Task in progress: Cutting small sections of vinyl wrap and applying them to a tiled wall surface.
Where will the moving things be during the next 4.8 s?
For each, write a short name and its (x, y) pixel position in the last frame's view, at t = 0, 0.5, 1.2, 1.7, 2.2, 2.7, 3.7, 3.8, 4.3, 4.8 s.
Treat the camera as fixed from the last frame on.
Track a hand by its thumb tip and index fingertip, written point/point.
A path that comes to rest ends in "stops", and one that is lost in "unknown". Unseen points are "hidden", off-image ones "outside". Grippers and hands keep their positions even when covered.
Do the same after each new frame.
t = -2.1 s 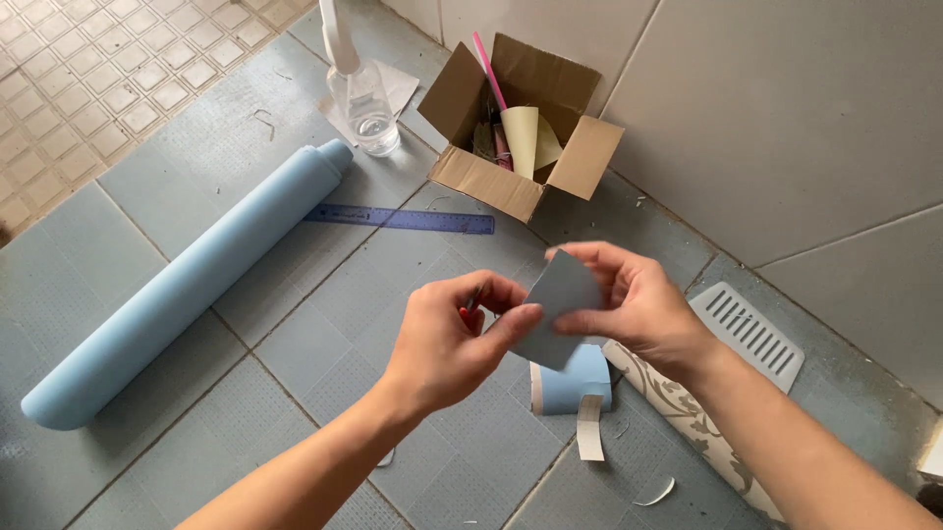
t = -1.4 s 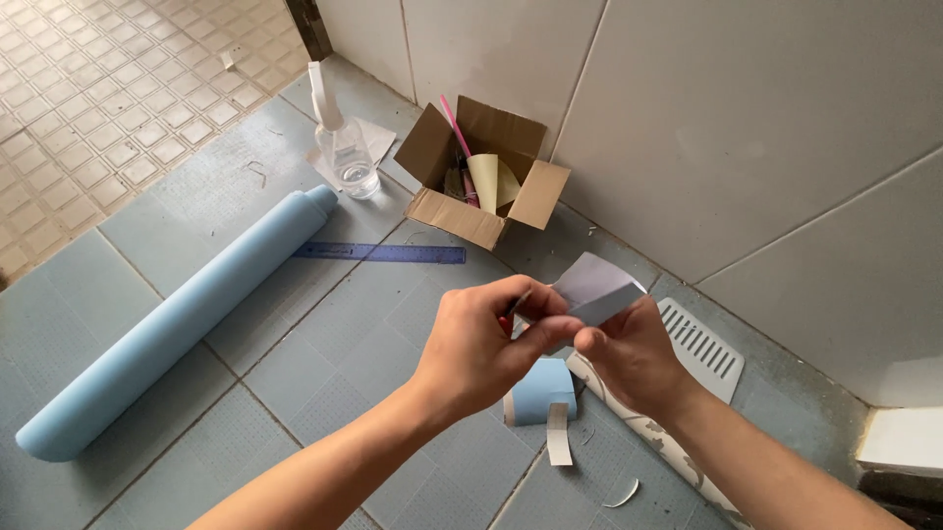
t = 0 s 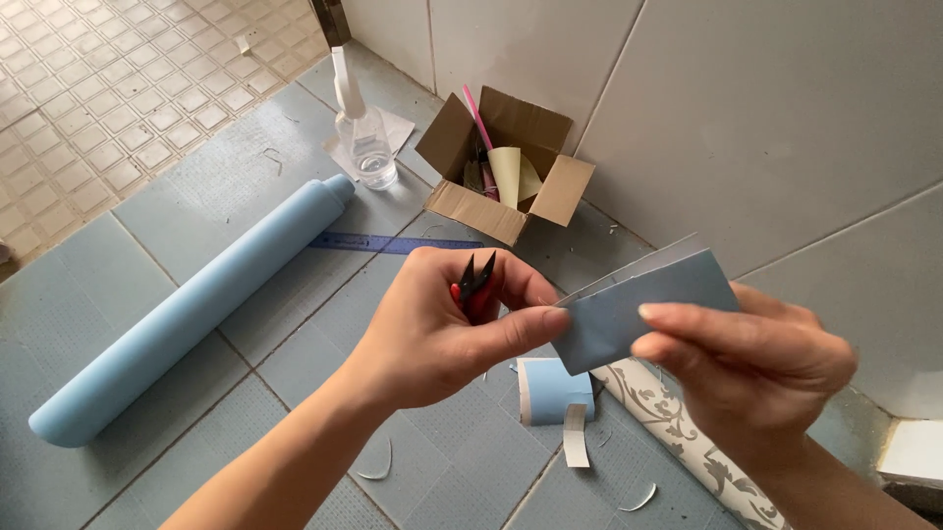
small blue vinyl piece with white backing: (642, 306) (634, 300) (656, 287) (641, 285) (632, 273) (652, 271) (645, 275) stops
red-handled thread snips: (470, 290) (487, 305) (519, 310) (517, 312) (503, 317) (554, 334) (570, 336) stops
left hand: (563, 316)/(548, 324) (582, 324)/(555, 328) (602, 311)/(584, 326) (593, 309)/(578, 324) (575, 311)/(568, 327) (564, 362)/(579, 301) (573, 359)/(601, 320) (573, 358)/(598, 319) (571, 350)/(593, 315) (568, 356)/(590, 318)
right hand: (639, 336)/(669, 300) (611, 313)/(651, 275) (634, 290)/(663, 257) (618, 292)/(638, 263) (596, 311)/(623, 232) (613, 307)/(644, 226) (613, 310)/(638, 232) (612, 309)/(636, 232) stops

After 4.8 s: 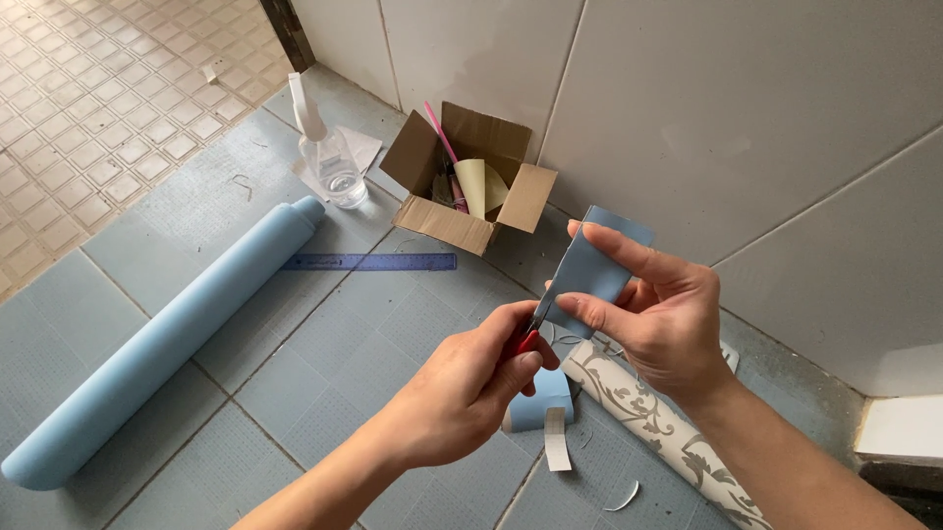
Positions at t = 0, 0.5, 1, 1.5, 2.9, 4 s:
small blue vinyl piece with white backing: (594, 274) (595, 274) (596, 276) (592, 280) (583, 284) (577, 290)
right hand: (566, 305)/(585, 235) (566, 307)/(586, 238) (568, 308)/(590, 241) (565, 311)/(584, 243) (560, 310)/(576, 250) (555, 318)/(570, 256)

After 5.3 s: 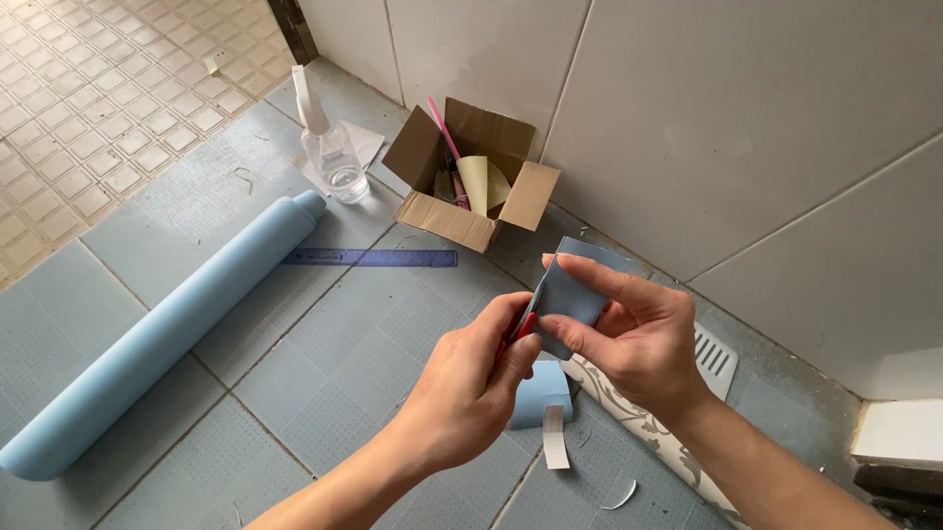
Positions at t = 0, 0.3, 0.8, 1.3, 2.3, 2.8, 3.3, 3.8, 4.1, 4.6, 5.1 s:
small blue vinyl piece with white backing: (576, 297) (571, 300) (570, 303) (569, 302) (568, 301) (566, 301) (566, 304) (561, 309) (563, 310) (559, 319) (559, 321)
red-handled thread snips: (525, 322) (523, 320) (523, 321) (524, 319) (526, 306) (523, 306) (522, 303) (503, 287) (522, 305) (520, 293) (519, 293)
left hand: (532, 340)/(544, 322) (535, 335)/(548, 310) (536, 335)/(545, 312) (538, 330)/(548, 301) (535, 324)/(550, 293) (533, 321)/(550, 292) (531, 319)/(549, 288) (518, 300)/(531, 265) (532, 317)/(549, 279) (527, 304)/(550, 286) (527, 306)/(547, 271)
right hand: (550, 328)/(562, 263) (548, 331)/(559, 268) (548, 334)/(561, 264) (546, 334)/(559, 262) (551, 331)/(571, 269) (549, 332)/(569, 270) (547, 336)/(566, 271) (551, 339)/(573, 273) (548, 342)/(567, 278) (537, 353)/(553, 287) (536, 352)/(551, 287)

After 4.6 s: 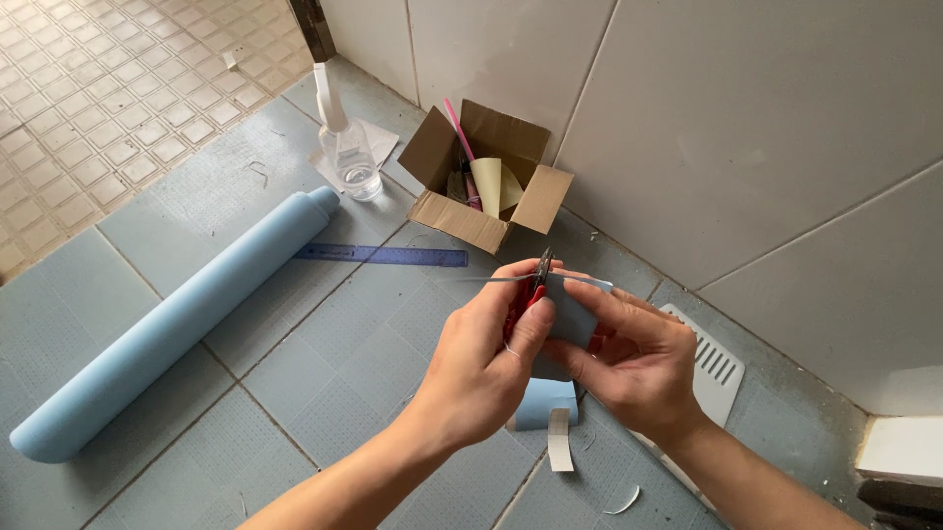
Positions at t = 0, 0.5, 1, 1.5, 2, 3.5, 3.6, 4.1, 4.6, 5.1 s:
small blue vinyl piece with white backing: (572, 321) (571, 323) (559, 325) (520, 306) (509, 301) (565, 348) (570, 349) (563, 352) (603, 337) (591, 339)
red-handled thread snips: (535, 293) (534, 293) (472, 270) (456, 307) (433, 300) (472, 323) (484, 331) (480, 317) (488, 333) (477, 324)
left hand: (542, 304)/(564, 287) (542, 306)/(562, 272) (482, 266)/(507, 242) (505, 305)/(490, 326) (487, 295)/(480, 315) (538, 333)/(512, 345) (548, 343)/(526, 355) (545, 318)/(520, 323) (546, 337)/(529, 357) (539, 326)/(527, 345)
right hand: (549, 353)/(567, 289) (547, 352)/(565, 289) (547, 358)/(567, 289) (514, 335)/(533, 250) (481, 351)/(500, 245) (605, 343)/(570, 280) (579, 351)/(561, 308) (568, 329)/(585, 346) (569, 344)/(591, 326) (576, 379)/(557, 334)

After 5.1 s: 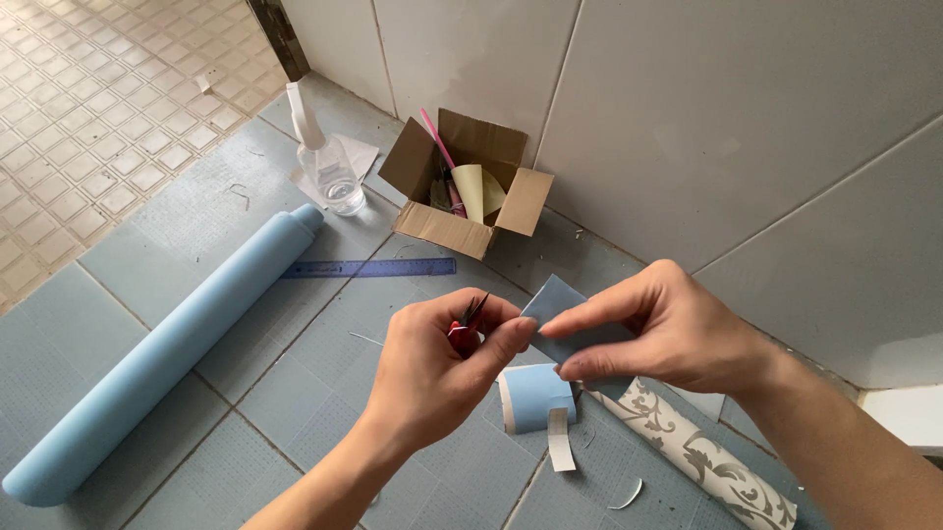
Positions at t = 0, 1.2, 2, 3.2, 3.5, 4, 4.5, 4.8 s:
small blue vinyl piece with white backing: (579, 334) (583, 311) (581, 316) (578, 325) (575, 328) (572, 331) (572, 334) (564, 330)
red-handled thread snips: (466, 328) (506, 320) (508, 318) (509, 314) (509, 313) (511, 310) (514, 309) (475, 284)
left hand: (527, 326)/(517, 346) (517, 335)/(527, 323) (514, 329)/(523, 327) (519, 328)/(531, 306) (517, 325)/(529, 307) (518, 323)/(532, 307) (520, 319)/(533, 305) (477, 288)/(508, 291)
right hand: (568, 375)/(546, 332) (572, 358)/(549, 313) (569, 360)/(545, 315) (559, 369)/(539, 316) (556, 369)/(535, 317) (552, 369)/(530, 322) (553, 374)/(535, 327) (559, 372)/(543, 344)

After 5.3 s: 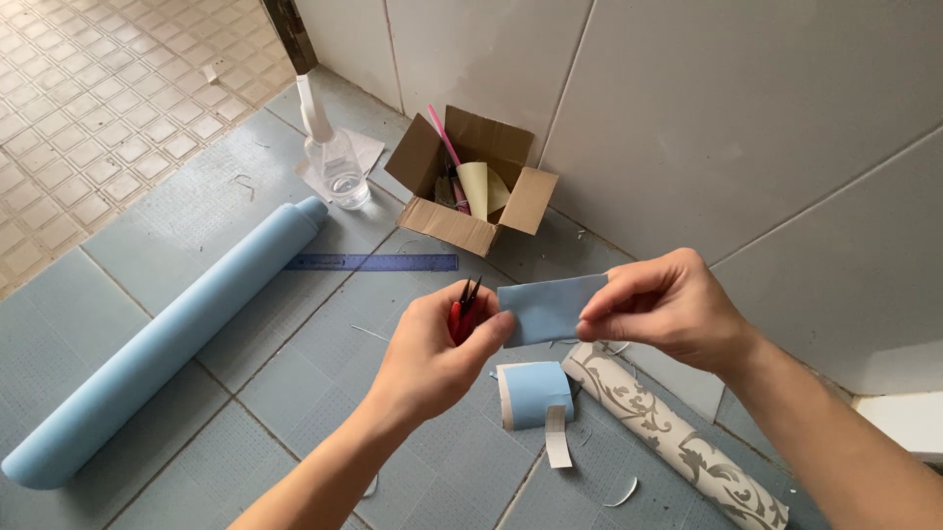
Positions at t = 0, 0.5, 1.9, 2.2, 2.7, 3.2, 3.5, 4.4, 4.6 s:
small blue vinyl piece with white backing: (553, 309) (555, 306) (562, 342) (546, 363) (542, 335) (527, 334) (531, 327) (564, 319) (591, 308)
red-handled thread snips: (463, 311) (469, 315) (465, 316) (480, 311) (465, 315) (462, 312) (468, 317) (485, 304) (546, 271)
left hand: (508, 325)/(505, 328) (522, 326)/(515, 299) (533, 329)/(512, 316) (537, 316)/(533, 313) (526, 336)/(503, 334) (505, 331)/(505, 322) (503, 329)/(509, 317) (523, 325)/(534, 294) (598, 318)/(584, 257)
right hand: (584, 336)/(580, 321) (591, 341)/(575, 258) (550, 333)/(559, 328) (536, 375)/(537, 340) (560, 350)/(541, 290) (551, 338)/(537, 288) (550, 348)/(531, 273) (594, 328)/(583, 257) (614, 321)/(605, 234)

